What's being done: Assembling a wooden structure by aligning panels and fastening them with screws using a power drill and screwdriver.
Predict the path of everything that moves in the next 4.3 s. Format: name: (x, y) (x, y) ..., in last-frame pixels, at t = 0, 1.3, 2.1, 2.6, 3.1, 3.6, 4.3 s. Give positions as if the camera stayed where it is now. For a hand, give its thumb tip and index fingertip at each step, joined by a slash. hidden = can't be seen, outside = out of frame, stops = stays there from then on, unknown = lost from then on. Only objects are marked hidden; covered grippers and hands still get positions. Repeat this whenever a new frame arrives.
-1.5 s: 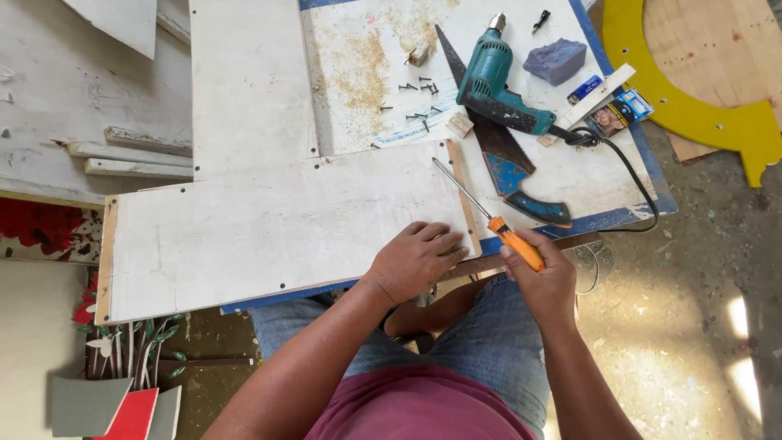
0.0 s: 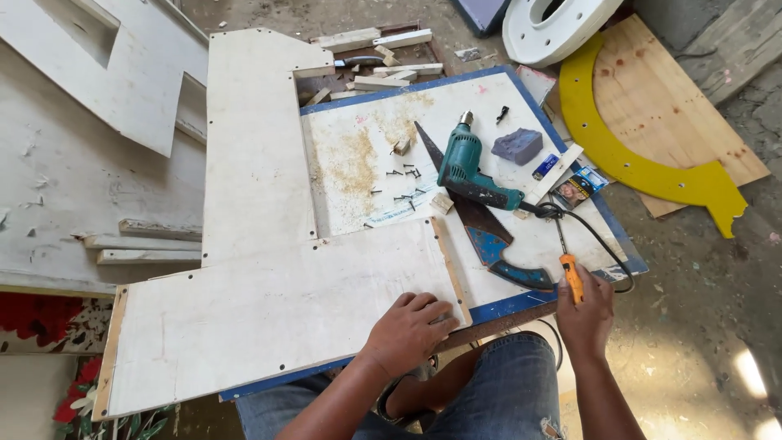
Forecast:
white wooden number-one panel: (259, 238) (260, 240) (260, 239) (261, 235) (279, 247) (282, 246) (292, 222)
teal power drill: (466, 167) (466, 167) (466, 167) (466, 167) (464, 164) (462, 157) (597, 137)
left hand: (445, 337)/(456, 322) (130, 315)/(91, 325) (131, 302)/(119, 337) (122, 306)/(129, 353) (136, 308)/(135, 357) (130, 305)/(132, 357) (155, 296)/(159, 337)
right hand: (564, 282)/(578, 265) (437, 313)/(452, 279) (448, 285)/(463, 267) (439, 269)/(473, 260) (488, 206)/(505, 171) (475, 194)/(479, 149) (591, 169)/(596, 177)

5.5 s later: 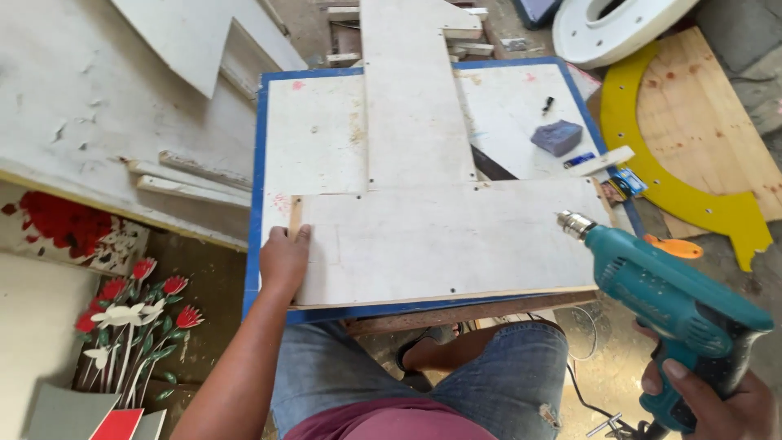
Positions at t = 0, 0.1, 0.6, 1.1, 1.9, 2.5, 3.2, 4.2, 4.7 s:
teal power drill: (678, 306) (633, 291) (456, 233) (409, 260) (427, 298) (432, 288) (376, 292) (280, 281) (271, 279)
left hand: (305, 225)/(293, 238) (304, 237)/(295, 252) (329, 297)/(323, 308) (340, 312)/(321, 288) (330, 323)/(325, 307) (332, 326)/(328, 307) (333, 317)/(329, 304) (342, 328)/(329, 307) (342, 329)/(328, 308)
right hand: (666, 354)/(652, 332) (640, 347)/(637, 320) (502, 294)/(502, 289) (464, 303)/(471, 313) (488, 340)/(488, 316) (496, 336)/(502, 326) (449, 328)/(436, 277) (347, 311)/(338, 271) (335, 311)/(329, 270)

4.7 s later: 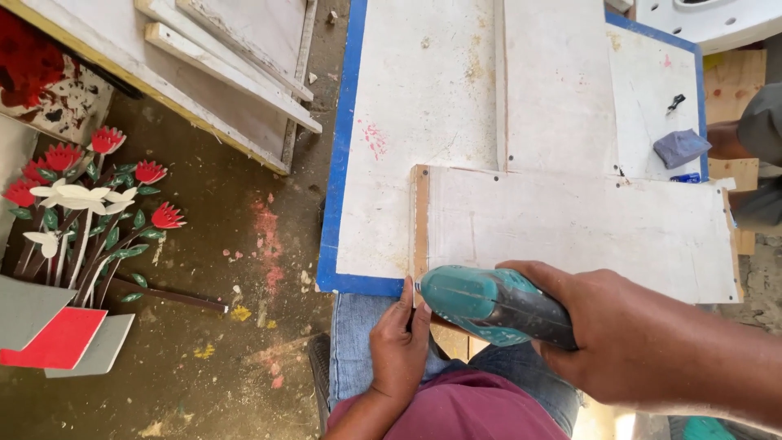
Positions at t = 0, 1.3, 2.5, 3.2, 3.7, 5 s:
teal power drill: (483, 303) (484, 300) (530, 210) (523, 198) (481, 166) (477, 164)
left hand: (424, 310)/(406, 280) (422, 306)/(403, 278) (423, 236)/(415, 201) (421, 238)/(412, 202) (413, 257)/(434, 221) (417, 247)/(437, 221)
right hand: (532, 348)/(490, 273) (544, 341)/(497, 262) (565, 259)/(557, 233) (567, 248)/(543, 215) (540, 194)/(500, 161) (527, 189)/(499, 162)

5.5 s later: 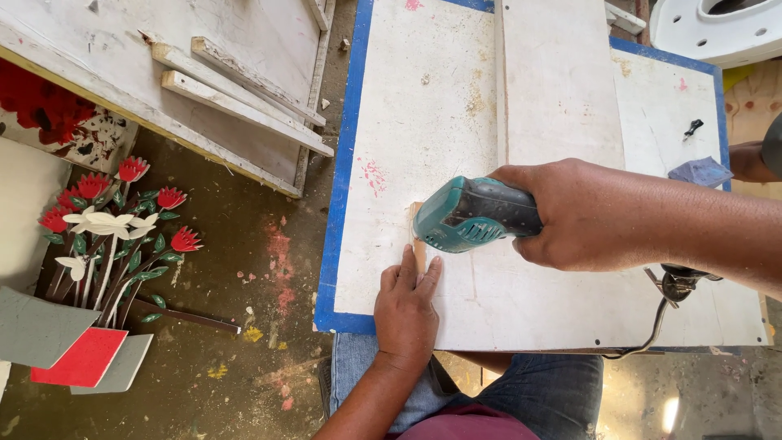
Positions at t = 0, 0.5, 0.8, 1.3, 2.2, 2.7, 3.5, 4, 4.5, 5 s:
white wooden number-one panel: (565, 149) (565, 149) (565, 149) (565, 149) (565, 149) (565, 149) (586, 196) (574, 203) (563, 206) (525, 198)
teal power drill: (467, 215) (467, 214) (466, 213) (480, 220) (739, 132) (642, 113) (638, 127) stops
left hand: (417, 282)/(437, 257) (417, 281)/(436, 258) (417, 281)/(437, 258) (418, 282)/(433, 259) (401, 279)/(421, 253) (401, 282)/(415, 255) (408, 276)/(417, 251) (434, 329)/(412, 259) (486, 341)/(546, 307) (426, 320)/(500, 299)
right hand: (517, 243)/(495, 215) (519, 243)/(493, 212) (518, 243)/(492, 215) (529, 257)/(499, 221) (724, 190)/(779, 123) (641, 154)/(655, 110) (727, 293)/(748, 289) (742, 316)/(729, 306) (742, 325)/(722, 309) (719, 315)/(712, 305)

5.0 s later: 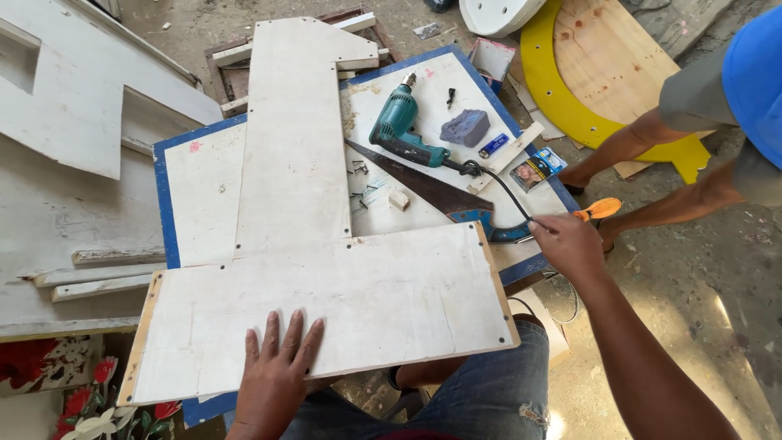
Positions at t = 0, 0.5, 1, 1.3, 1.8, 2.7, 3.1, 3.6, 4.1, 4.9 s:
small black screw: hidden hidden (370, 189) (377, 172) (349, 244) (193, 314) (191, 308) (190, 309) (183, 310) (177, 314)
left hand: (290, 369)/(319, 320) (321, 361)/(331, 322) (306, 368)/(320, 325) (343, 378)/(333, 325) (370, 368)/(345, 325) (192, 396)/(187, 381) (168, 397)/(175, 385) (173, 393)/(180, 381) (179, 395)/(190, 377) (185, 388)/(183, 387)
right hand: (532, 225)/(534, 218) (366, 199)/(361, 186) (377, 189)/(373, 193) (377, 172)/(374, 172) (347, 249)/(346, 252) (195, 311)/(191, 311) (192, 303)/(195, 301) (192, 307)/(198, 301) (188, 307)/(192, 306) (173, 309)/(183, 304)

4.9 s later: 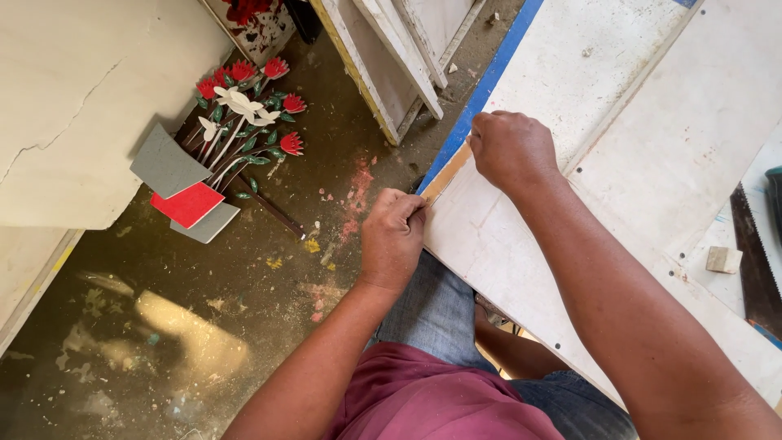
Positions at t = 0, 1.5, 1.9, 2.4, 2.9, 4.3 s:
orange-handled screwdriver: outside outside outside outside (717, 236) (475, 211)
left hand: (423, 206)/(424, 205) (433, 215)/(423, 211) (420, 200)/(413, 195) (426, 207)/(423, 207) (441, 226)/(430, 216) (446, 224)/(439, 213)
right hand: (476, 132)/(480, 134) (663, 294)/(679, 281) outside unknown

